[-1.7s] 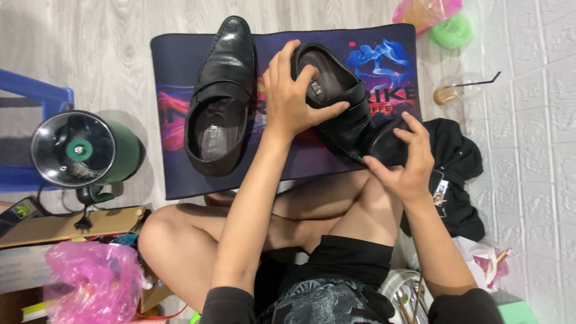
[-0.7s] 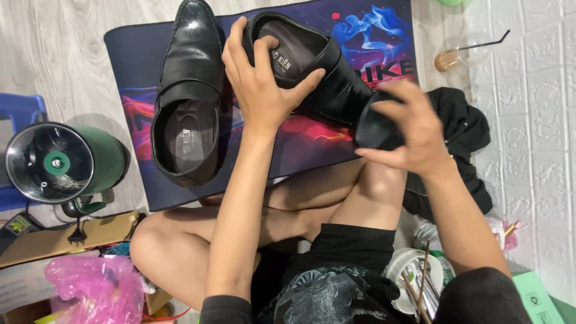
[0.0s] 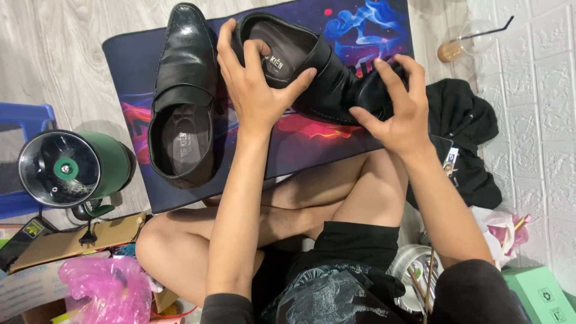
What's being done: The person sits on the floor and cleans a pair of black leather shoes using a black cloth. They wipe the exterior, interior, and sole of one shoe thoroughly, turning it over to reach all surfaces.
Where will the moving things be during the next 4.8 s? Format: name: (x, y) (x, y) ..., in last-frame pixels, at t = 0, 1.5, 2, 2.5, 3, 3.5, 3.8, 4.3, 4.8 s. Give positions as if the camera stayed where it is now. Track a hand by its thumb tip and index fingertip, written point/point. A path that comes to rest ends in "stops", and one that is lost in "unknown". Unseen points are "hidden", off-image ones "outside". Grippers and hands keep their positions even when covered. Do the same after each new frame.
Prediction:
black leather loafer: (311, 72) (307, 68) (298, 65) (302, 71) (297, 64) (300, 60) (303, 66) (307, 72) (305, 62)
black shoe brush: (378, 92) (358, 95) (359, 88) (359, 77) (340, 89) (337, 102) (341, 110) (363, 74) (340, 110)
left hand: (316, 67)/(268, 60) (312, 68)/(267, 54) (281, 51)/(253, 27) (274, 56)/(251, 32) (273, 54)/(248, 33) (276, 54)/(253, 29) (276, 54)/(251, 31) (276, 57)/(252, 32) (281, 54)/(257, 29)
right hand: (352, 111)/(377, 62) (333, 107)/(359, 61) (328, 116)/(344, 61) (336, 88)/(362, 35) (312, 117)/(329, 58) (311, 132)/(319, 81) (317, 146)/(319, 92) (341, 83)/(364, 33) (316, 146)/(336, 88)

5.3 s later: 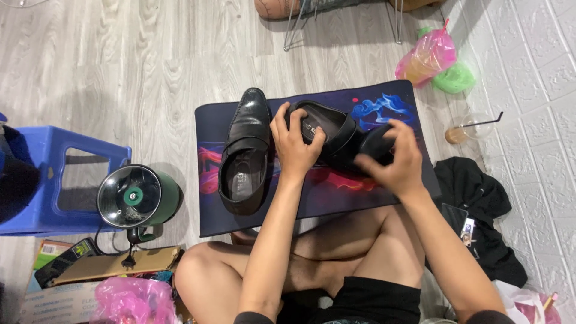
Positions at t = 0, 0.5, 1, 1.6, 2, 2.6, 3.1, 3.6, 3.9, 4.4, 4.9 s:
black leather loafer: (337, 137) (336, 136) (342, 140) (343, 140) (342, 141) (342, 139) (337, 140) (345, 140) (357, 142) (352, 155) (353, 153)
black shoe brush: (378, 146) (370, 154) (368, 167) (391, 171) (393, 173) (389, 162) (373, 168) (383, 141) (410, 113) (423, 121) (418, 112)
left hand: (321, 130)/(307, 115) (321, 129)/(306, 114) (321, 131)/(307, 116) (322, 132)/(309, 117) (320, 131)/(307, 117) (319, 132)/(307, 116) (320, 133)/(306, 117) (322, 135)/(299, 111) (330, 152)/(313, 132) (317, 160)/(324, 142) (334, 141)/(342, 128)
right hand: (357, 159)/(385, 138) (350, 171)/(378, 145) (349, 192)/(368, 157) (371, 192)/(388, 158) (375, 186)/(393, 155) (372, 178)/(394, 152) (357, 190)/(368, 151) (368, 140)/(387, 119) (410, 109)/(415, 103) (453, 118)/(427, 118) (440, 103)/(418, 112)

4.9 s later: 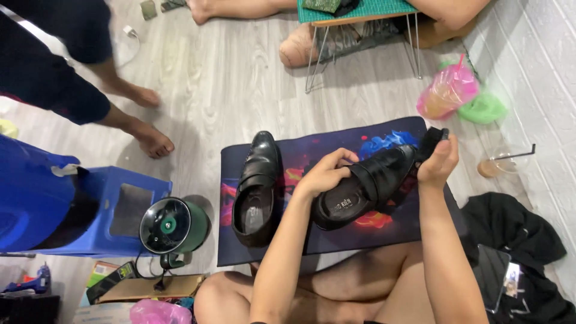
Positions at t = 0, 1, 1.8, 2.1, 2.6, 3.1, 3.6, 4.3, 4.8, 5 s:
black leather loafer: (367, 185) (362, 163) (336, 173) (340, 182) (349, 177) (344, 182) (353, 182) (354, 189) (350, 186) (346, 184)
black shoe brush: (432, 144) (388, 157) (382, 161) (381, 164) (381, 154) (376, 173) (384, 154) (381, 171) (378, 167) (377, 159)
left hand: (347, 174)/(355, 161) (345, 158)/(347, 132) (328, 177)/(334, 158) (335, 183)/(338, 158) (347, 182)/(355, 157) (342, 182)/(342, 156) (353, 186)/(354, 146) (355, 178)/(355, 152) (347, 168)/(354, 151) (350, 163)/(349, 143)
right hand: (453, 135)/(433, 144) (382, 167)/(394, 135) (372, 177)/(383, 146) (373, 179)/(385, 147) (376, 165)/(389, 140) (374, 192)/(380, 157) (377, 165)/(393, 142) (373, 191)/(387, 156) (368, 182)/(383, 157) (376, 174)/(384, 151)

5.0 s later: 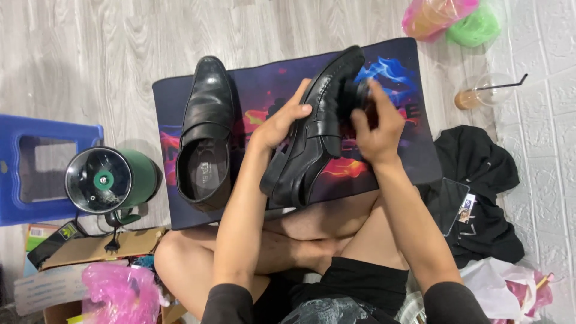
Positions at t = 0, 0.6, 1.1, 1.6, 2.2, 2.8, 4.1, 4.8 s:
black leather loafer: (315, 131) (319, 130) (325, 129) (323, 133) (319, 127) (322, 131) (317, 135) (323, 141)
black shoe brush: (356, 96) (352, 109) (357, 85) (350, 95) (338, 104) (348, 90) (349, 109) (364, 76)
left hand: (320, 105)/(320, 72) (314, 95)/(316, 76) (315, 97)/(323, 82) (319, 92)/(330, 80) (312, 87)/(326, 80) (315, 91)/(326, 53) (320, 87)/(332, 61) (325, 106)/(336, 57)
right hand: (354, 117)/(366, 84) (336, 136)/(348, 88) (346, 104)/(361, 65) (337, 118)/(345, 75) (337, 129)/(337, 86) (340, 118)/(343, 70) (341, 133)/(357, 89) (361, 94)/(379, 57)

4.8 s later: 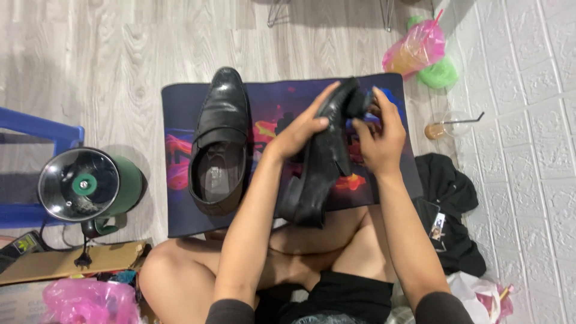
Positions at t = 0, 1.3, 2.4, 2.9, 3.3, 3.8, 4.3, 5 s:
black shoe brush: (361, 103) (354, 130) (351, 131) (351, 125) (352, 136) (347, 129) (347, 119) (340, 119)
left hand: (330, 123)/(338, 85) (336, 124)/(336, 77) (335, 121)/(335, 76) (333, 121)/(334, 73) (331, 124)/(335, 76) (326, 123)/(329, 72) stops
right hand: (357, 118)/(376, 90) (347, 169)/(366, 108) (365, 138)/(362, 108) (363, 130)/(362, 123) (363, 138)/(364, 132) (356, 129)/(361, 128) (353, 113)/(359, 117) (341, 123)/(353, 137)

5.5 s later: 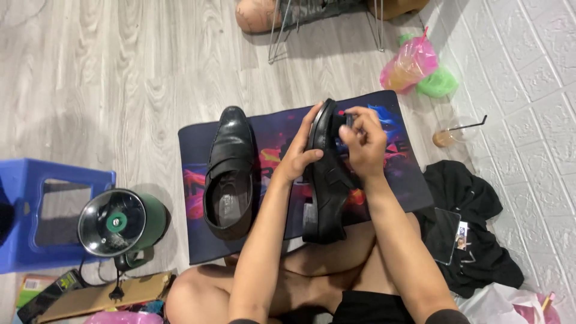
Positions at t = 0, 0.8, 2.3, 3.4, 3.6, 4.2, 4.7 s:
black shoe brush: (342, 126) (345, 127) (349, 152) (345, 149) (340, 162) (342, 155) (338, 142)
right hand: (341, 127)/(353, 139) (342, 125)/(355, 138) (340, 159)/(363, 165) (340, 154)/(357, 161) (325, 181)/(352, 176) (341, 164)/(360, 166) (338, 140)/(353, 150)

